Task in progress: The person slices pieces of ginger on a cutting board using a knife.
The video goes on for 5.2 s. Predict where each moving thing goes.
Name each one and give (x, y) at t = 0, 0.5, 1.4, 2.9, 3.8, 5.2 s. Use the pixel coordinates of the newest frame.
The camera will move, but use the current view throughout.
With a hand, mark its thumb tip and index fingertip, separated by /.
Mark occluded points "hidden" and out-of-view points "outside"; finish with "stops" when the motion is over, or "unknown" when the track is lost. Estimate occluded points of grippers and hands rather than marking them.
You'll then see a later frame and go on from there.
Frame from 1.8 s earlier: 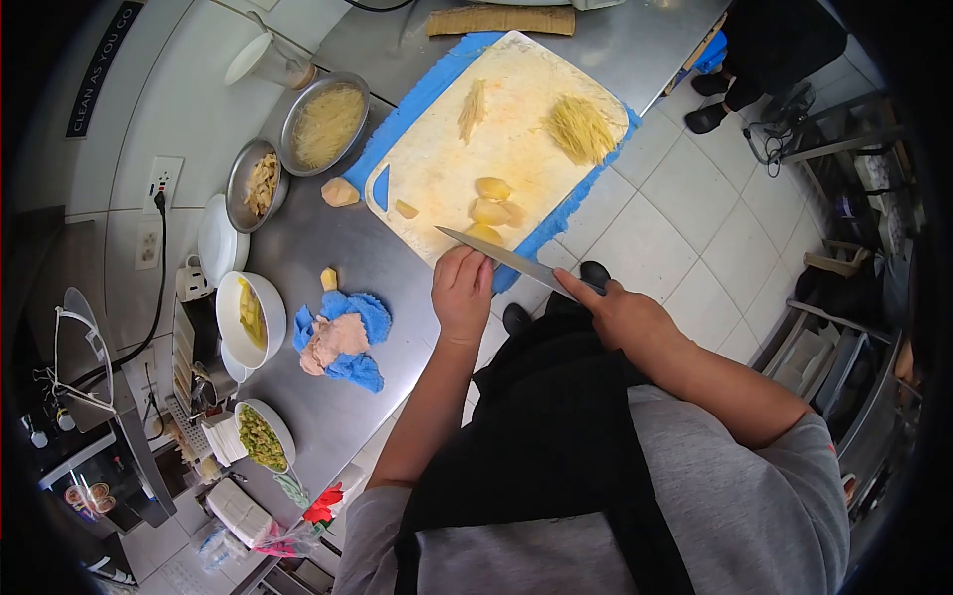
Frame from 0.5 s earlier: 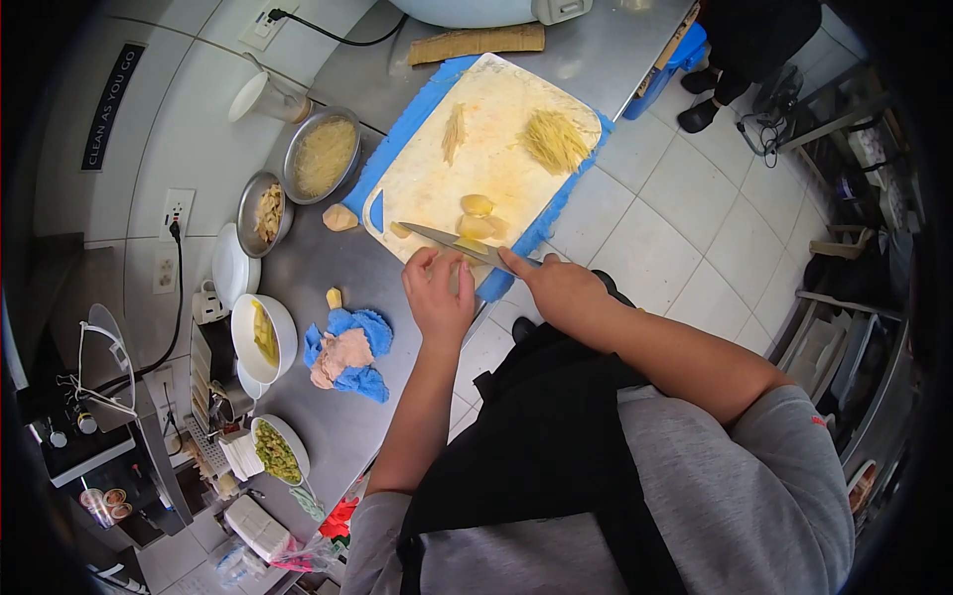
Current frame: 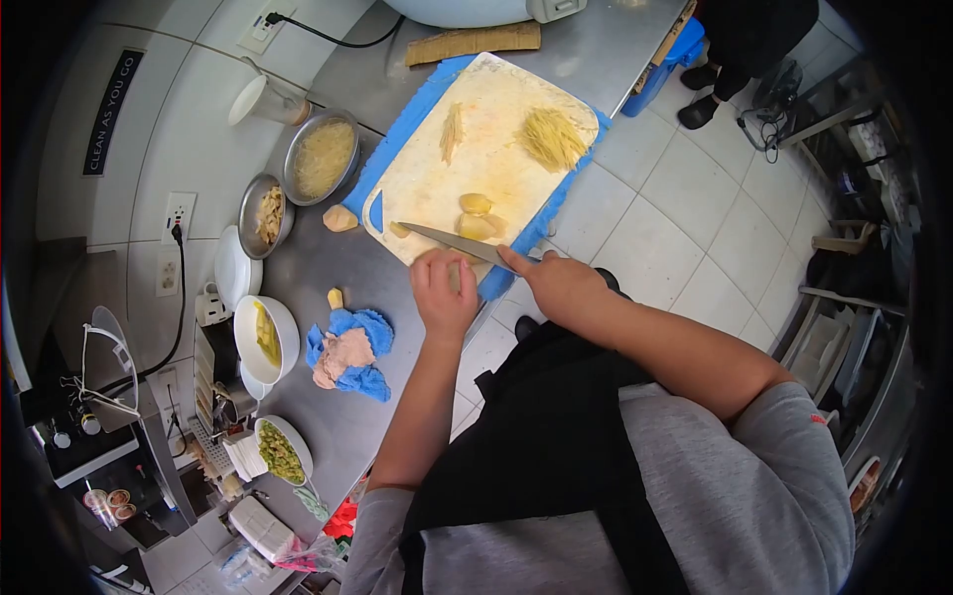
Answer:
kitchen knife: (474, 248) (490, 268) (489, 266) (497, 257) (508, 260) (506, 275)
left hand: (467, 261)/(461, 251) (473, 271)/(469, 262) (473, 272)/(469, 262) (469, 267)/(463, 257) (471, 235)/(456, 231) (468, 272)/(465, 262)
right hand: (543, 281)/(510, 252) (577, 314)/(529, 271) (578, 305)/(532, 269) (581, 296)/(536, 259) (584, 303)/(539, 263) (597, 320)/(548, 278)

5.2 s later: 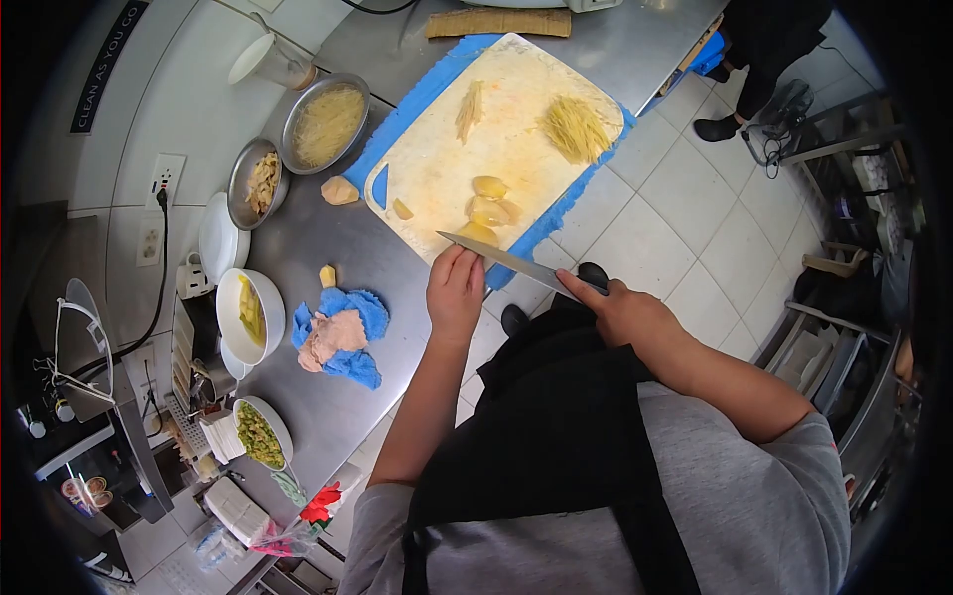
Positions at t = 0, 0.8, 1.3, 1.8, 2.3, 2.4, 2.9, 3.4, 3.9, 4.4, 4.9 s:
kitchen knife: (518, 265) (524, 264) (529, 261) (494, 240) (500, 242) (499, 241) (499, 241) (518, 264) (524, 265) (528, 266) (502, 251)
left hand: (475, 259)/(475, 248) (476, 257)/(474, 247) (477, 256)/(476, 247) (476, 255)/(476, 244) (474, 220)/(469, 214) (475, 210)/(470, 206) (483, 252)/(480, 245) stops
right hand: (607, 319)/(562, 272) (610, 317)/(566, 272) (612, 313)/(570, 272) (571, 287)/(532, 245) (570, 286)/(535, 248) (570, 286)/(534, 248) (573, 290)/(536, 247) (599, 319)/(558, 271) (609, 311)/(567, 273) (609, 310)/(568, 273) (592, 302)/(546, 262)

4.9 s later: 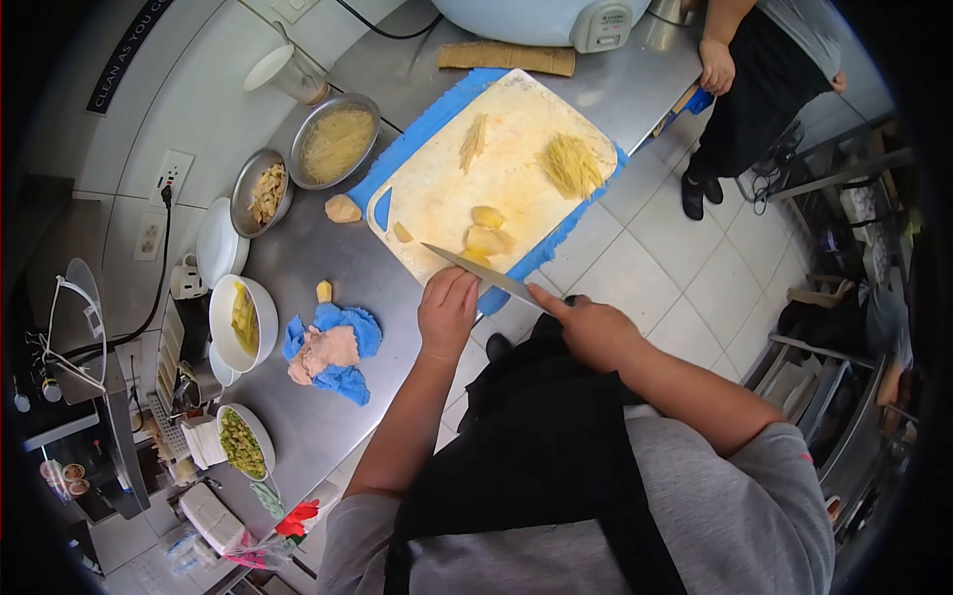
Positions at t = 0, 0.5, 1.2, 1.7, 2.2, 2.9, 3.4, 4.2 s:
kitchen knife: (496, 278) (488, 267) (496, 271) (493, 268) (515, 295) (517, 293) (527, 293) (492, 271)
left hand: (475, 282)/(474, 275) (477, 282)/(475, 275) (472, 238)/(466, 231) (474, 279)/(472, 271) (471, 284)/(469, 274) (471, 283)/(470, 274) (473, 282)/(472, 274) (458, 255)/(456, 247)
right hand: (579, 330)/(537, 290) (561, 316)/(525, 275) (560, 316)/(527, 277) (563, 317)/(529, 276) (593, 349)/(555, 303) (598, 344)/(558, 301) (598, 341)/(557, 301) (553, 313)/(518, 272)

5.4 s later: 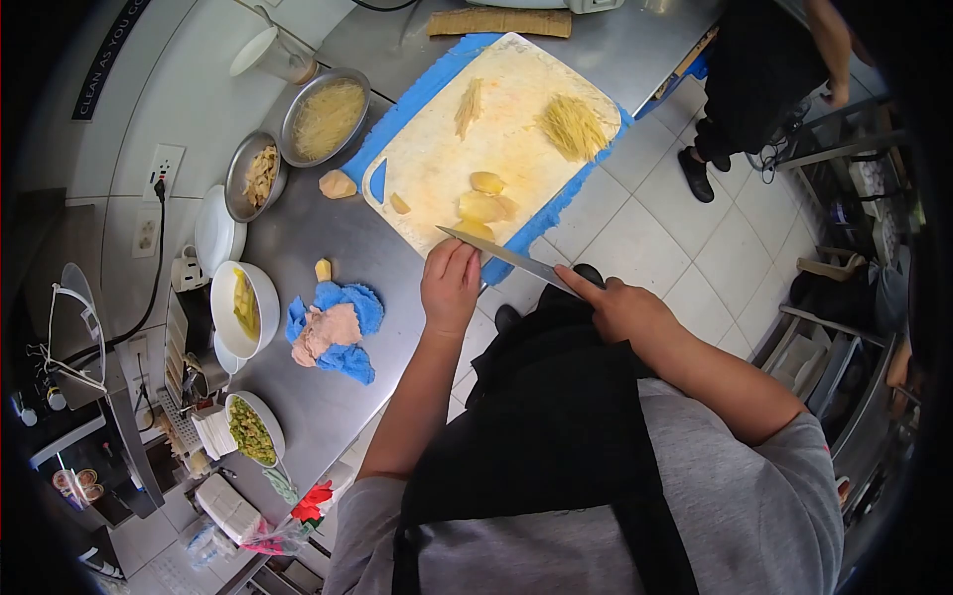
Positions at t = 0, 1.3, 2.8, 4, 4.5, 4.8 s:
kitchen knife: (517, 260) (510, 255) (495, 238) (514, 258) (515, 255) (498, 243)
left hand: (474, 253)/(472, 243) (474, 252)/(473, 244) (463, 211)/(458, 209) (473, 253)/(470, 245) stops
right hand: (600, 314)/(561, 268) (599, 305)/(557, 265) (564, 282)/(523, 239) (597, 312)/(554, 266) (596, 308)/(554, 263) (583, 301)/(540, 253)

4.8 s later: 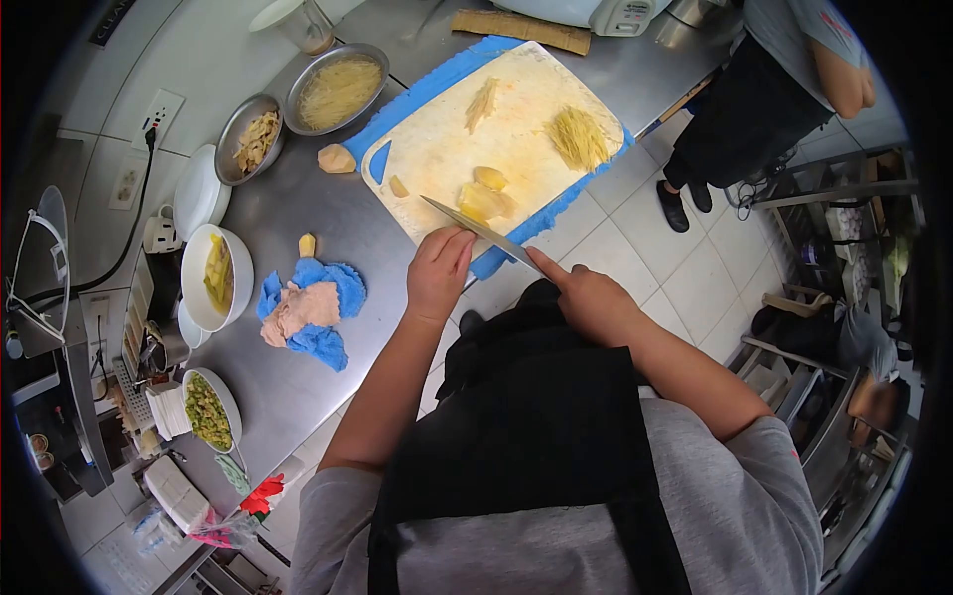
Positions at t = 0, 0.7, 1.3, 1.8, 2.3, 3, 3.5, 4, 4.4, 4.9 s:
kitchen knife: (494, 238) (486, 229) (492, 233) (563, 208) (573, 210) (588, 221) (597, 228) (595, 227) (515, 223) (510, 248)
stack of thin ginger slices: (479, 201) (479, 201) (479, 201) (484, 201) (476, 200) (478, 199) (490, 175) stops
left hand: (469, 242)/(470, 233) (472, 245)/(472, 234) (455, 230)/(457, 222) (481, 197)/(470, 188) (472, 204)/(455, 180) (480, 200)/(470, 191) (495, 166)/(477, 158) (494, 183)/(488, 172) (478, 250)/(476, 240) (473, 241)/(474, 232)
right hand: (571, 303)/(535, 252) (561, 286)/(523, 242) (568, 285)/(530, 239) (610, 289)/(595, 233) (615, 289)/(603, 234) unknown

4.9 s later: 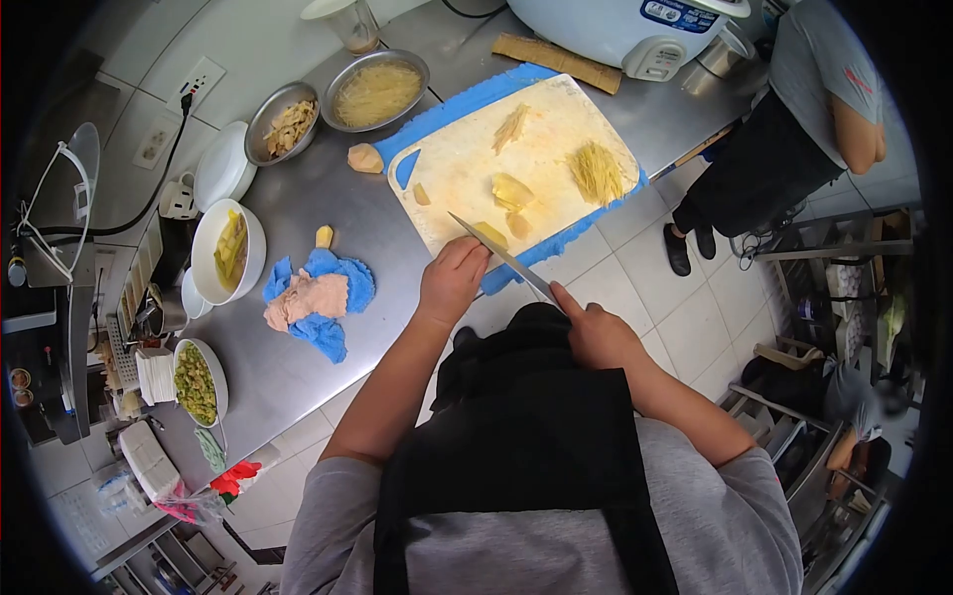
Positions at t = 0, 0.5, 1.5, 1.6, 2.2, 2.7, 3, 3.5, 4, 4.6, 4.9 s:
kitchen knife: (520, 268) (523, 269) (527, 269) (524, 266) (523, 263) (519, 258) (501, 241) (508, 245) (508, 245) (514, 267) (516, 267)
left hand: (485, 256)/(488, 248) (485, 257)/(487, 250) (487, 255)/(488, 248) (486, 255)/(488, 248) (485, 255)/(489, 246) (487, 254)/(490, 246) (489, 257)/(491, 245) (505, 199)/(503, 199) (489, 202)/(483, 199) (480, 253)/(481, 244) (481, 254)/(482, 245)
right hand: (577, 333)/(557, 284) (584, 333)/(563, 287) (589, 331)/(565, 284) (584, 327)/(561, 280) (583, 322)/(559, 277) (575, 317)/(553, 273) (562, 297)/(538, 255) (560, 300)/(538, 254) (561, 300)/(538, 253) (575, 331)/(552, 285) (576, 333)/(553, 284)

